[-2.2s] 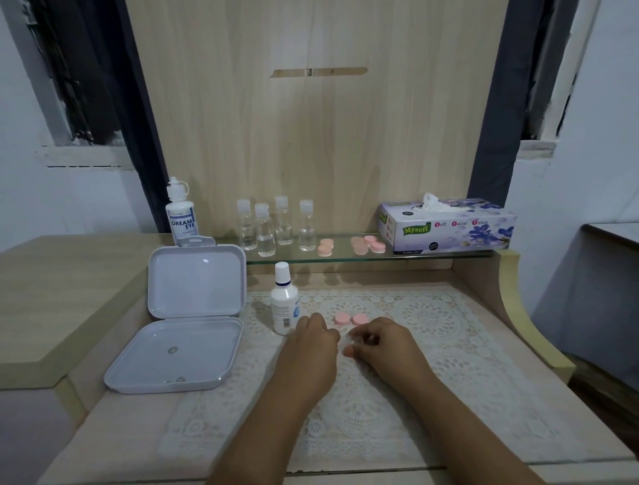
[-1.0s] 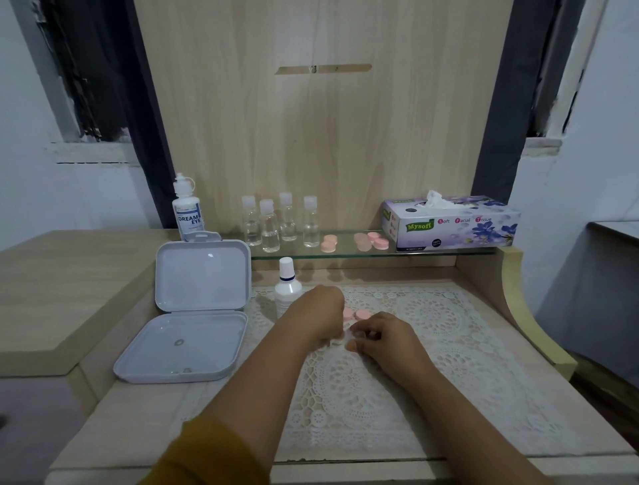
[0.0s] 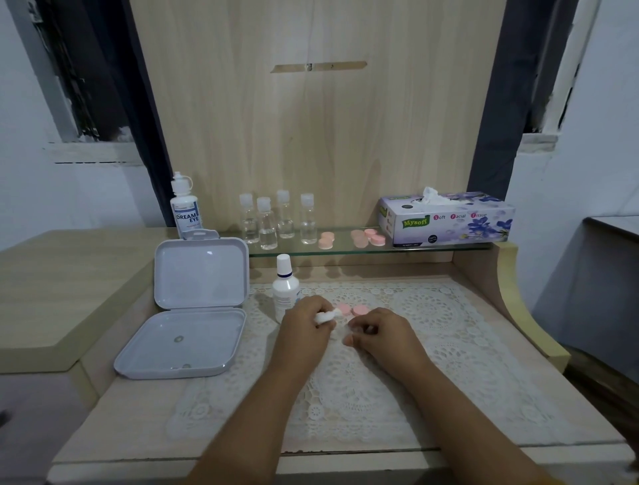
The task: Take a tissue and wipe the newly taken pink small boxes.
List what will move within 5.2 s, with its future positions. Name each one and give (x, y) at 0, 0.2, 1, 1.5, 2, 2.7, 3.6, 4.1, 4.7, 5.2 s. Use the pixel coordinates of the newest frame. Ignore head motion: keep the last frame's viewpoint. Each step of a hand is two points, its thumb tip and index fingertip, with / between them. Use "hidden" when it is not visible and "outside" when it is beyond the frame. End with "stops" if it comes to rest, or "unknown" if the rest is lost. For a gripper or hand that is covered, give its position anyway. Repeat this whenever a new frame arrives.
crumpled white tissue: (326, 317) (324, 315) (313, 308) (316, 307) (319, 305) (338, 332) (335, 326) (363, 308) (348, 323) (349, 328)
left hand: (332, 318)/(335, 315) (333, 317)/(336, 314) (324, 306)/(326, 310) (339, 323)/(341, 316) (326, 304)/(332, 303) (339, 328)/(340, 329) (352, 334)/(343, 321) (346, 338)/(350, 316) (346, 340)/(346, 330) (345, 340)/(342, 324)
right hand: (343, 335)/(346, 318) (344, 333)/(347, 316) (343, 333)/(346, 318) (353, 326)/(347, 323) (344, 334)/(346, 320) (342, 333)/(347, 318) (343, 329)/(343, 317) (377, 315)/(376, 317) (350, 330)/(346, 327) (346, 339)/(346, 335)

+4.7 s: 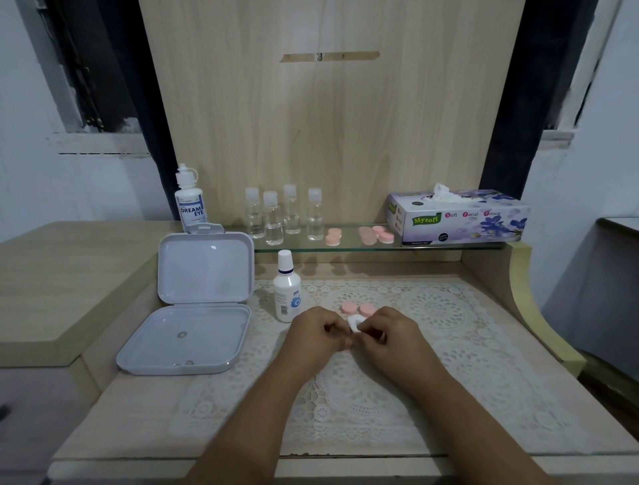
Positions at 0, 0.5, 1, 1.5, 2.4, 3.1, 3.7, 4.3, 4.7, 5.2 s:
crumpled white tissue: (355, 322) (356, 327) (365, 324) (353, 325) (353, 321) (367, 312) (361, 323) (361, 326) (362, 328) (365, 323)
left hand: (352, 340)/(353, 330) (352, 339)/(349, 323) (353, 336)/(349, 319) (351, 334)/(349, 322) (343, 330)/(348, 323) (355, 332)/(348, 321) (351, 331)/(347, 317) (356, 333)/(349, 316) (349, 332)/(348, 320) (347, 329)/(349, 319)
right hand: (357, 330)/(353, 326) (353, 338)/(353, 334) (373, 319)/(366, 314) (355, 328)/(355, 339) (358, 325)/(354, 324) (370, 309)/(366, 320) (360, 321)/(360, 313) (368, 334)/(350, 321) (358, 329)/(358, 330) (352, 337)/(349, 330)

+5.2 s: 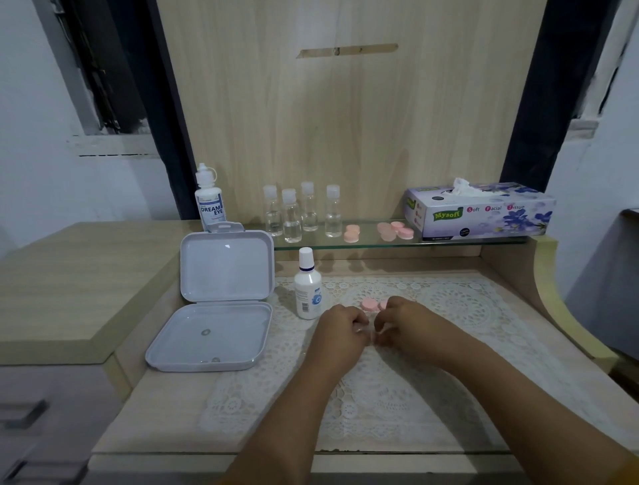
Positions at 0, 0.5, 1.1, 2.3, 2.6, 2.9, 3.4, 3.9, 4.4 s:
crumpled white tissue: (387, 320) (390, 315) (375, 317) (388, 322) (389, 315) (390, 307) (384, 300) (382, 298) (351, 304)
left hand: (369, 326)/(370, 316) (372, 326)/(372, 316) (371, 328)/(369, 327) (377, 327)/(369, 319) (381, 325)/(370, 325) (379, 326)/(370, 315) (382, 334)/(368, 303) (383, 323)/(369, 297) (357, 307)/(351, 306)
right hand: (374, 334)/(371, 327) (387, 318)/(379, 313) (389, 323)/(396, 321) (377, 316)/(384, 335) (384, 319)/(385, 331) (404, 301)/(393, 302) (394, 304)/(387, 300) (390, 304)/(387, 304) (373, 337)/(371, 297)

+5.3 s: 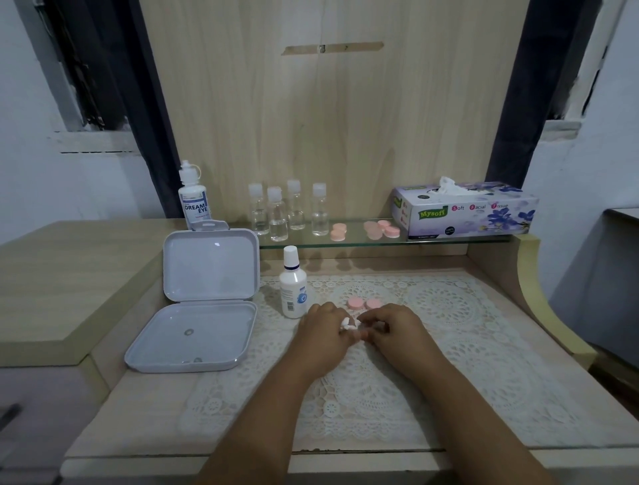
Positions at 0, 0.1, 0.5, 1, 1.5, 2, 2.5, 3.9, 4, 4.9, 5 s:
crumpled white tissue: (348, 324) (346, 321) (329, 308) (338, 308) (344, 307) (337, 310) (345, 315) (369, 306) (368, 306) hidden hidden
clear contact lens case base: (363, 327) (362, 325) (360, 308) (362, 314) (365, 307) (363, 318) (365, 313) (358, 315) (357, 315) (362, 322) (362, 321)
left hand: (361, 327)/(353, 322) (358, 320)/(354, 324) (330, 301)/(337, 305) (356, 306)/(360, 315) (349, 293)/(355, 309) (349, 307)/(346, 294) (361, 318)/(364, 306) (357, 318)/(363, 303) (356, 317)/(361, 303) (357, 325)/(363, 307) (358, 326)/(364, 308)
right hand: (361, 327)/(356, 314) (360, 328)/(356, 317) (366, 312)/(359, 298) (367, 315)/(356, 299) (369, 309)/(363, 291) (365, 317)/(363, 291) (365, 315)/(359, 298) (375, 302)/(363, 305) (373, 304)/(361, 309) (376, 322)/(380, 332) (377, 320)/(383, 330)

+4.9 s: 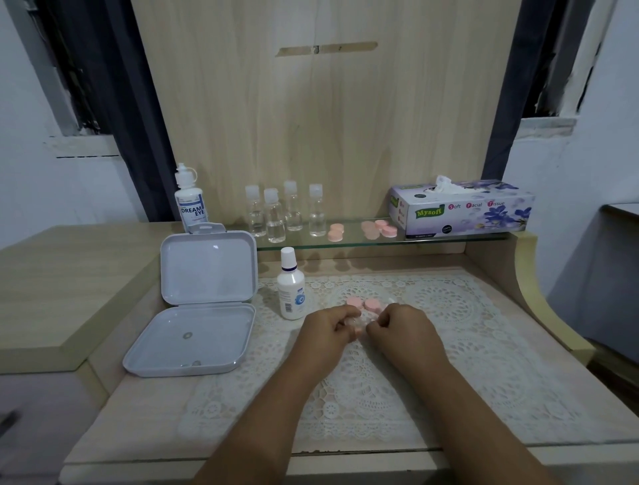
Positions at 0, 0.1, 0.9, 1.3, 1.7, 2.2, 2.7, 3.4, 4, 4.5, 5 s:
crumpled white tissue: hidden hidden hidden (374, 306) (351, 302) (336, 289) (356, 316) (361, 312) (344, 301) (331, 318) (304, 350)
left hand: (356, 325)/(361, 307) (357, 326)/(362, 308) (357, 326)/(362, 311) (363, 320)/(370, 309) (362, 328)/(354, 287) (326, 295)/(337, 278) (357, 320)/(357, 307) (357, 319)/(359, 309) (337, 306)/(341, 310) (320, 318)/(330, 311) (303, 349)/(300, 340)
right hand: (374, 322)/(379, 332) (375, 320)/(382, 330) (378, 319)/(367, 312) (372, 311)/(365, 303) (368, 310)/(360, 297) (366, 310)/(362, 300) (363, 318)/(364, 318) (365, 315)/(364, 317) (372, 314)/(369, 308) (372, 313)/(374, 294) (314, 340)/(312, 338)

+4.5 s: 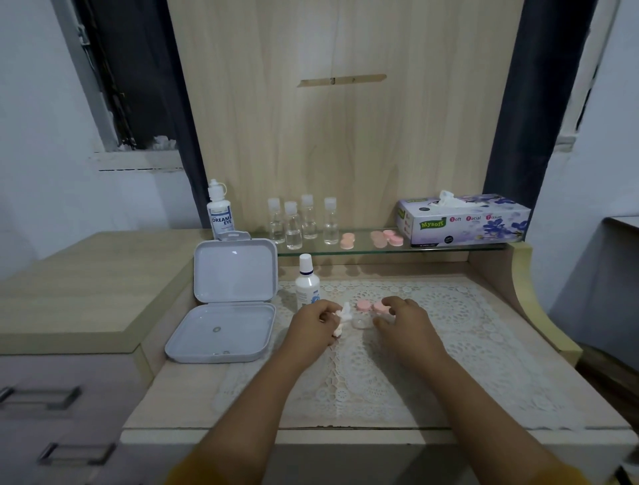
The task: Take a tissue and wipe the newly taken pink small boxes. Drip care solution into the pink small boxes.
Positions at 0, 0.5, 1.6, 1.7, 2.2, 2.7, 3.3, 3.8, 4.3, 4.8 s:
crumpled white tissue: (342, 317) (320, 343) outside outside hidden hidden hidden hidden hidden hidden
left hand: (333, 317)/(342, 311) (319, 343)/(316, 334) outside outside outside (173, 385)/(179, 389) (323, 326)/(335, 322) (332, 322)/(345, 316) (313, 294)/(311, 287) (326, 294)/(298, 279)
right hand: (379, 314)/(382, 297) (328, 335)/(326, 333) outside outside outside (184, 380)/(170, 382) (379, 318)/(378, 302) (373, 328)/(381, 305) (376, 322)/(381, 308) (382, 312)/(383, 305)

